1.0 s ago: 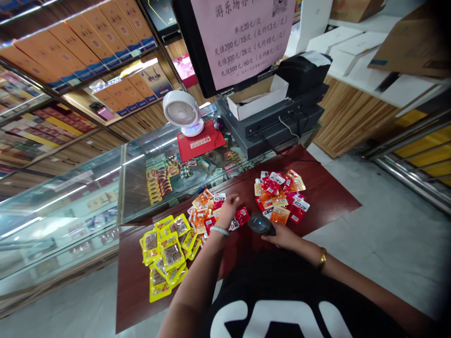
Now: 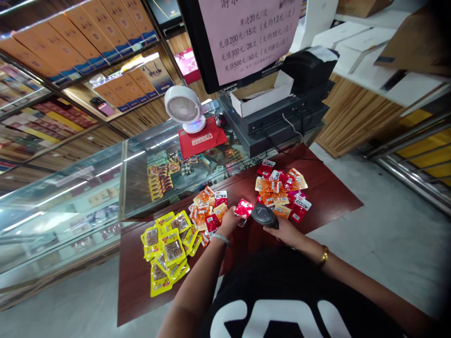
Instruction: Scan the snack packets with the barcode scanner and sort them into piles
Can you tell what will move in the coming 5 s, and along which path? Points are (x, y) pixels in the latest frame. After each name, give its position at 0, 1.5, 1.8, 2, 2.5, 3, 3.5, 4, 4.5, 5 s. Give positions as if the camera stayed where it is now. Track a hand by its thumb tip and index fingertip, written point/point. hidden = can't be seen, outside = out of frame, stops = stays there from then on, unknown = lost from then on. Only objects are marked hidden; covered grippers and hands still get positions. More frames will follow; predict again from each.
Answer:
handheld barcode scanner: (264, 217) (262, 221) (260, 224) (259, 227) (259, 223) (259, 220) (254, 215) (254, 219) (242, 228) (243, 224)
orange snack packet: hidden (243, 235) (235, 213) (236, 209) (247, 199) stops
red snack packet: (221, 198) (221, 198) (221, 198) (221, 198) (221, 198) (222, 199) (234, 198) (266, 196) stops
red snack packet: hidden hidden hidden hidden hidden hidden hidden hidden (216, 233) (228, 225)
left hand: (245, 217)/(240, 213) (240, 229)/(240, 225) (235, 207)/(233, 209) (235, 205)/(233, 207) (243, 196)/(245, 194) (223, 203)/(216, 200) (230, 199)/(230, 201) (236, 207)/(234, 204) (216, 229)/(208, 231) (225, 222)/(223, 223)
right hand: (263, 228)/(262, 218) (263, 233)/(260, 223) (262, 236)/(259, 226) (261, 239)/(259, 229) (260, 236)/(258, 227) (260, 232)/(258, 224) (254, 226)/(253, 218) (254, 231)/(253, 222) (244, 241)/(240, 230) (245, 237)/(242, 225)

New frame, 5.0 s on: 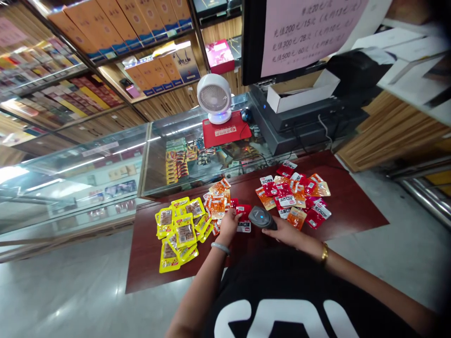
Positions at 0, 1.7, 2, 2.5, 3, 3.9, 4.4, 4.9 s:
handheld barcode scanner: (261, 219) (265, 223) (265, 225) (261, 225) (263, 221) (263, 226) stops
red snack packet: (243, 218) (287, 195) hidden hidden hidden hidden hidden hidden
orange snack packet: hidden (242, 202) (276, 196) stops
red snack packet: hidden hidden (226, 220) (228, 219) (246, 221) (288, 219) stops
orange snack packet: hidden hidden hidden hidden hidden (227, 226) (226, 235) (242, 224)
left hand: (240, 214)/(237, 215) (240, 203)/(236, 205) (252, 206)/(250, 204) (226, 221)/(221, 223) (243, 225)/(237, 226) (226, 227)/(221, 220) (219, 228)/(222, 224) (241, 226)/(234, 220)
right hand: (263, 232)/(259, 220) (266, 236)/(262, 225) (267, 239)/(263, 226) (264, 239)/(260, 227) (264, 234)/(261, 223) (265, 239)/(261, 228) (266, 239)/(263, 228) (266, 243)/(260, 230)

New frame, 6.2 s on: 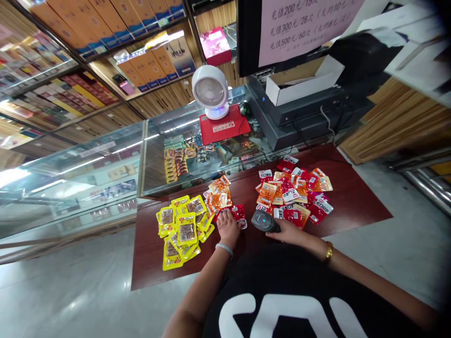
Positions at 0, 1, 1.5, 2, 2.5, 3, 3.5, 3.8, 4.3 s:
handheld barcode scanner: (264, 222) (260, 212) (240, 212) (239, 215) (238, 213) (244, 204) (246, 208) stops
red snack packet: (238, 216) (267, 193) hidden hidden hidden hidden hidden hidden hidden
orange snack packet: hidden hidden hidden (211, 195) (213, 198) (229, 199) (254, 177) stops
orange snack packet: hidden hidden (222, 182) (222, 182) (222, 182) (222, 182) (222, 182) (222, 182) (235, 191)
left hand: (241, 222)/(231, 214) (247, 205)/(245, 201) (215, 203)/(213, 196) (217, 208)/(213, 198) (216, 204)/(208, 199) (226, 206)/(221, 200) (222, 186)/(219, 180) (219, 186)/(214, 179) (232, 189)/(231, 189)
right hand: (266, 235)/(262, 223) (261, 225)/(257, 212) (241, 224)/(240, 216) (238, 227)/(239, 218) (238, 224)/(238, 216) (242, 214)/(242, 207) (247, 217)/(247, 212) (247, 214)/(247, 208) (248, 215)/(248, 209)

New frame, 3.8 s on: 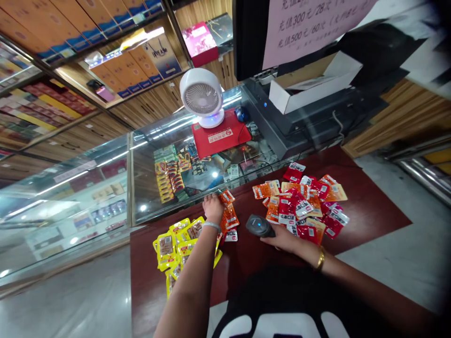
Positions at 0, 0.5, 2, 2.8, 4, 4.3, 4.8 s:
handheld barcode scanner: (259, 227) (262, 229) (268, 232) (269, 239) (271, 243) (268, 243) (267, 241)
orange snack packet: (226, 198) (242, 210) (281, 203) (281, 203) hidden hidden hidden
orange snack packet: (230, 218) hidden hidden (279, 224) hidden hidden hidden
orange snack packet: hidden hidden (226, 228) (232, 227) (266, 215) (259, 209) (259, 209)
left hand: (223, 204)/(217, 196) (239, 208)/(237, 206) unknown
right hand: (262, 240)/(259, 230) (263, 242)/(261, 232) (269, 246)/(266, 236) (271, 254)/(267, 240) (273, 258)/(268, 246) (271, 260)/(265, 246) (269, 258)/(263, 242)

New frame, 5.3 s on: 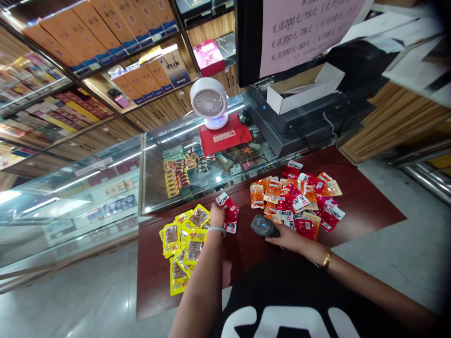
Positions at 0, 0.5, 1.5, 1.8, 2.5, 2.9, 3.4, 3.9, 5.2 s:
handheld barcode scanner: (264, 227) (263, 221) (265, 222) (264, 223) (264, 226) (264, 226) (264, 227) (265, 226) (253, 233)
red snack packet: (225, 202) (236, 205) (269, 198) (269, 198) (269, 198) (269, 198) hidden hidden hidden
red snack packet: (232, 221) (232, 221) (244, 220) (250, 215) (264, 206) (264, 206) (264, 206) (264, 206) hidden
red snack packet: hidden (216, 222) (216, 222) (216, 222) (223, 220) (225, 221) (230, 217) hidden hidden
left hand: (225, 207)/(219, 206) (237, 207)/(231, 208) (239, 224)/(236, 221) unknown
right hand: (266, 240)/(263, 231) (264, 232)/(261, 225) (264, 233)/(262, 225) (265, 235)/(262, 226) (264, 238)/(260, 229) (265, 238)/(263, 231) (266, 239)/(262, 229) (266, 239)/(263, 230) (255, 247)/(252, 239)

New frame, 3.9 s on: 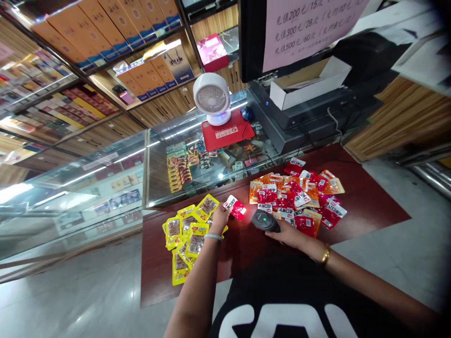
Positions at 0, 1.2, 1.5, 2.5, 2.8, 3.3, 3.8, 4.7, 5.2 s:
handheld barcode scanner: (265, 222) (253, 228) (252, 226) (248, 225) (249, 224) (251, 217) (241, 235) (244, 238) (244, 240)
yellow snack packet: hidden (225, 226) (224, 227) (240, 201) stops
yellow snack packet: (207, 207) (207, 207) (207, 207) (207, 207) (209, 206) (227, 214) (248, 212) (248, 212) hidden
yellow snack packet: hidden (197, 244) (197, 244) (197, 244) (197, 244) (197, 244) (196, 247) (226, 225) (247, 210)
right hand: (266, 234)/(263, 225) (255, 241)/(252, 234) (253, 238)/(252, 231) (249, 238)/(248, 230) (251, 236)/(249, 227) (251, 228)/(250, 220) (244, 248)/(240, 236) (247, 253)/(243, 240) (248, 254)/(242, 240)

